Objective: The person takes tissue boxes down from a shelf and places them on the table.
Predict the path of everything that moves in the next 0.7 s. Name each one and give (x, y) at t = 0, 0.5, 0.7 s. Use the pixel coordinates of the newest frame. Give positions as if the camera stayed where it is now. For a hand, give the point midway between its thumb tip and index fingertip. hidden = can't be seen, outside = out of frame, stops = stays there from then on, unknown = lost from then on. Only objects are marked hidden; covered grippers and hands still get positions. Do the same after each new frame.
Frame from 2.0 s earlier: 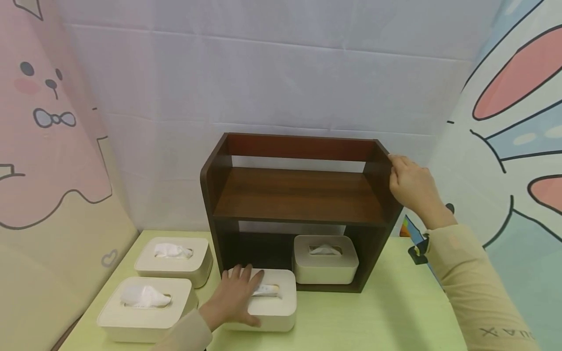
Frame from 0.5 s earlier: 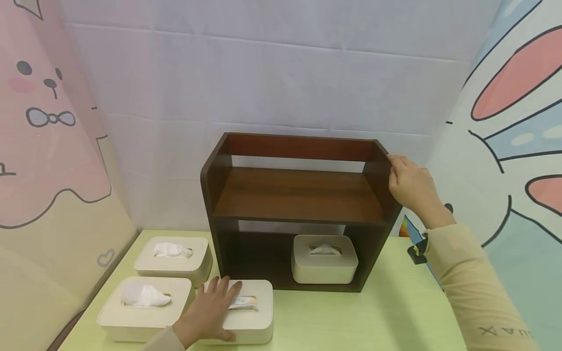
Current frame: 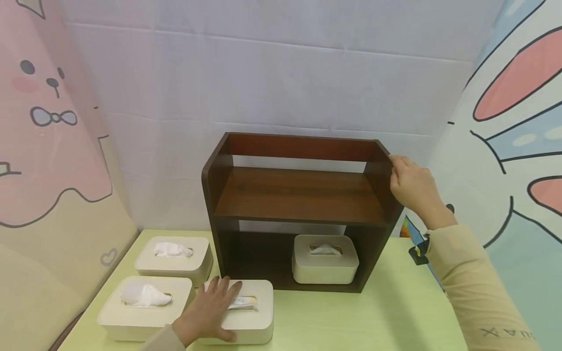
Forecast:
left hand: (236, 311) (242, 310) (250, 307)

